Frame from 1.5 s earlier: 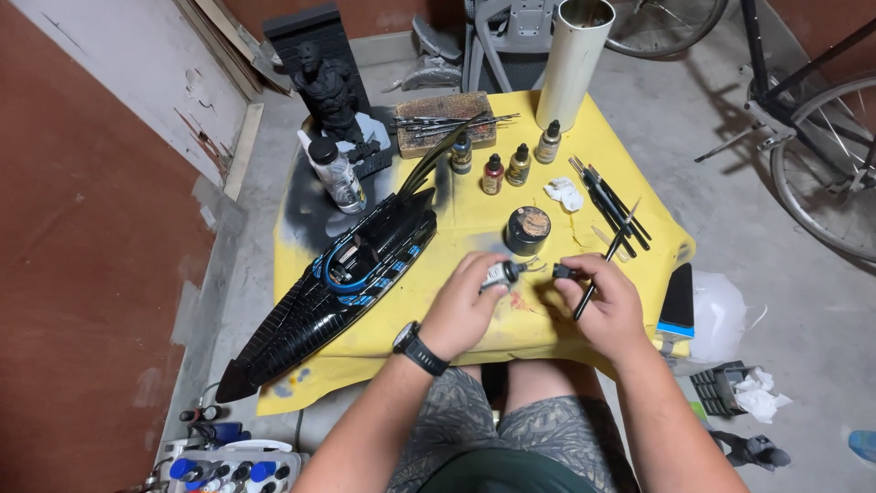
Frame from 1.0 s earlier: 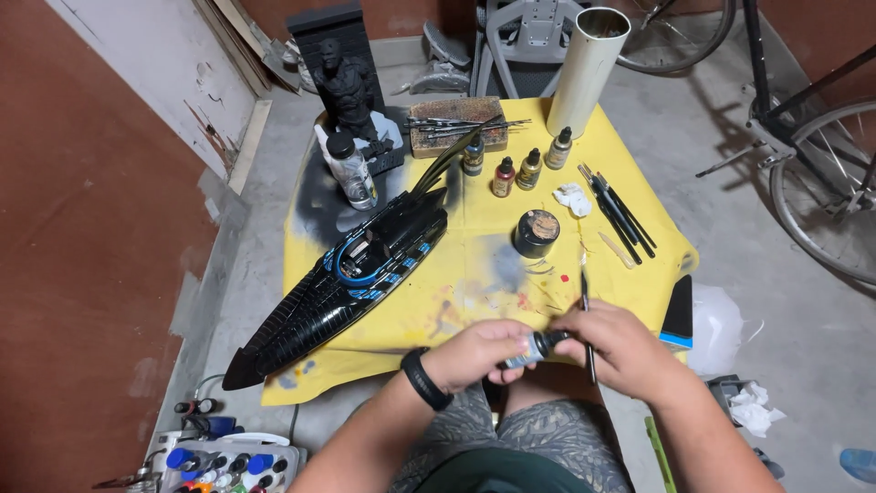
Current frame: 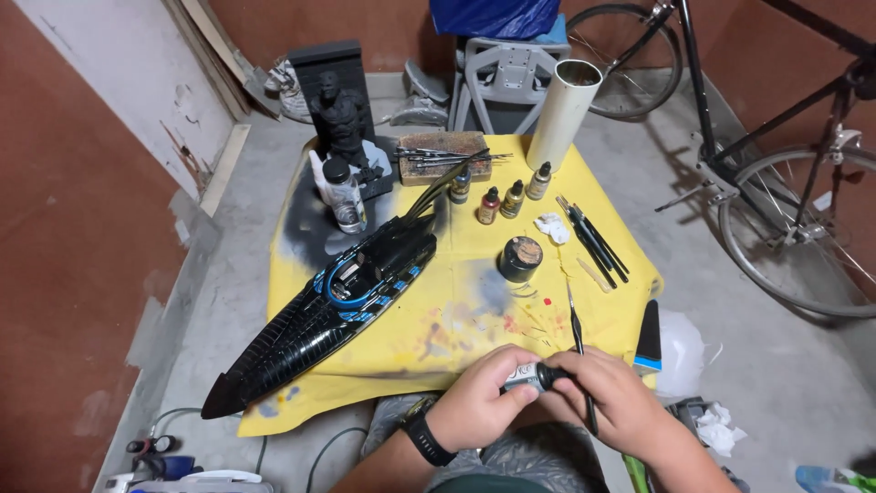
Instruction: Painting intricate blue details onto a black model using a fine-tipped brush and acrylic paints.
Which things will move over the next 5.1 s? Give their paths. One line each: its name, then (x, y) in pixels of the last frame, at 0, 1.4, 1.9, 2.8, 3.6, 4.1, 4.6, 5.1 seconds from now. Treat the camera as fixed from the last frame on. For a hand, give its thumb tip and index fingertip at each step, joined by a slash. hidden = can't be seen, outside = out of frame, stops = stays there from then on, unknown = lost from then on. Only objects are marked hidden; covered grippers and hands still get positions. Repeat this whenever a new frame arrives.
small paint dropper bottle with black cap: (528, 377) hidden hidden (571, 178) stops
small dark paint dropper bottle with black cap: hidden hidden hidden (385, 454) (463, 416) (503, 396) (511, 397) (513, 375)
black fine-tipped paintbrush: (578, 342) hidden hidden (454, 424) (571, 389) (549, 373) (569, 352) (558, 342)
left hand: (531, 385)/(538, 361) outside outside (374, 460)/(369, 456) (476, 458)/(488, 452) (513, 408)/(509, 377) (522, 412)/(523, 381) (522, 393)/(518, 358)

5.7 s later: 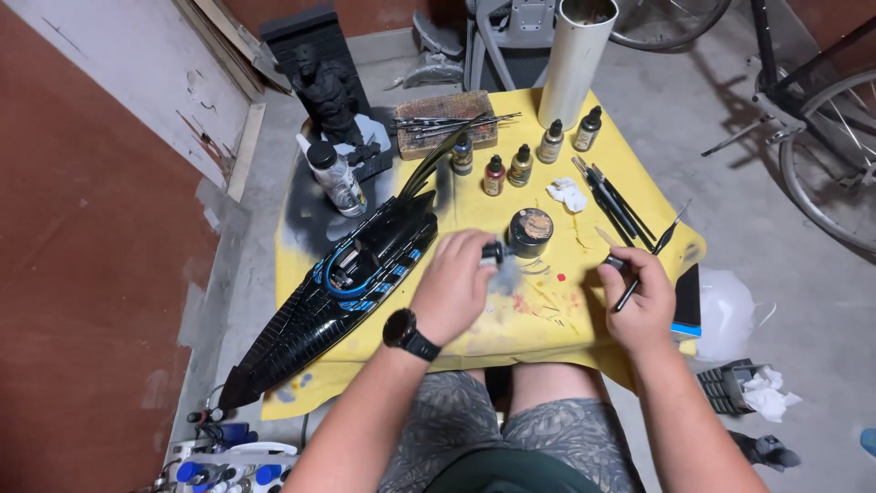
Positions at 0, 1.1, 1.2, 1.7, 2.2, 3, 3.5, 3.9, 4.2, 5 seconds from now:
small dark paint dropper bottle with black cap: (490, 253) (502, 226) (502, 227) (504, 226) (503, 227) (505, 226) (500, 226) (497, 284) (511, 318) (535, 361)
black fine-tipped paintbrush: (652, 256) (652, 256) (652, 255) (653, 255) (653, 256) (654, 254) (654, 255) (621, 268) (583, 288) (588, 325)
left hand: (495, 267)/(497, 240) (487, 223)/(503, 209) (487, 223)/(503, 209) (489, 223)/(504, 210) (489, 223)/(503, 210) (491, 220)/(504, 209) (490, 230)/(499, 209) (500, 291)/(504, 263) (515, 326)/(524, 297) (533, 360)/(551, 348)
right hand: (606, 269)/(615, 253) (612, 261)/(622, 248) (612, 260)/(622, 247) (613, 258)/(623, 247) (614, 259)/(624, 247) (615, 258)/(625, 245) (615, 259)/(624, 247) (573, 290)/(582, 274) (549, 317)/(544, 307) (560, 363)/(566, 351)

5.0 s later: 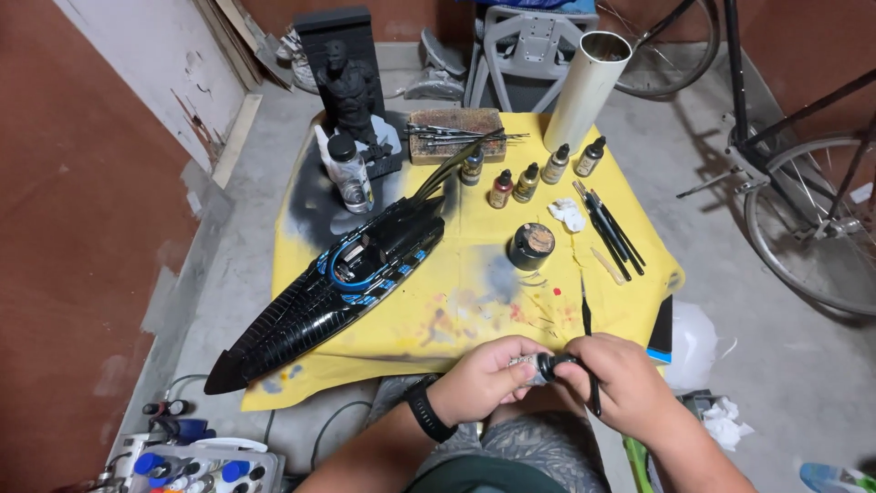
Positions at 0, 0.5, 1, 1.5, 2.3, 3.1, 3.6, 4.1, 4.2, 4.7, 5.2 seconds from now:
small dark paint dropper bottle with black cap: (537, 367) (540, 341) (545, 300) (568, 186) stops
black fine-tipped paintbrush: (589, 336) (592, 333) (607, 317) (607, 155) (675, 267) (680, 290) (677, 306) (646, 273) (638, 263) (592, 260) (592, 260)
left hand: (533, 366)/(550, 357) (541, 351)/(539, 321) (541, 327)/(528, 291) (495, 310)/(484, 289) (494, 311)/(485, 296) (497, 310)/(488, 296) (494, 312)/(490, 303) (497, 313)/(494, 306) stops
right hand: (561, 369)/(565, 360) (561, 337)/(574, 346) (576, 293)/(579, 287) (574, 175)/(584, 166) (711, 270)/(688, 249) (693, 303)/(693, 279) (688, 317)/(685, 305) (656, 285)/(655, 278) (646, 274)/(637, 267) (627, 255)/(613, 249) (615, 250)/(626, 265)

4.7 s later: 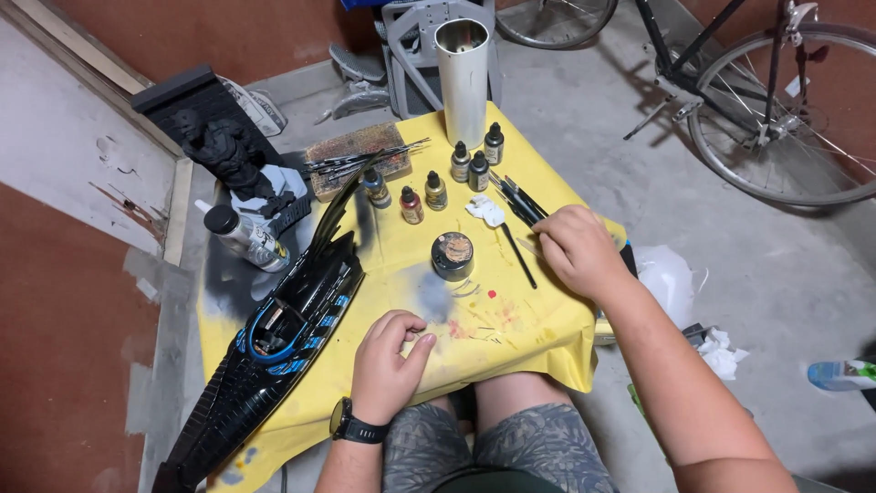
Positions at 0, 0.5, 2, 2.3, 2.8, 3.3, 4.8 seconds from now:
black fine-tipped paintbrush: (516, 251) (516, 251) (515, 235) (525, 233) (498, 206) stops
black detail paintbrush: hidden (519, 217) (641, 297) (624, 283) (535, 240) (497, 230) (502, 233)
left hand: (429, 339)/(424, 331) (430, 340)/(425, 333) (569, 311)/(537, 274) (560, 299)/(541, 272) (416, 330)/(416, 334) (404, 335)/(406, 339) (440, 292)/(405, 229)
right hand: (544, 239)/(531, 236) (539, 232)/(553, 245) (630, 302)/(635, 293) (639, 294)/(623, 274) (531, 233)/(520, 243) (485, 225)/(479, 236) (491, 226)/(485, 236)

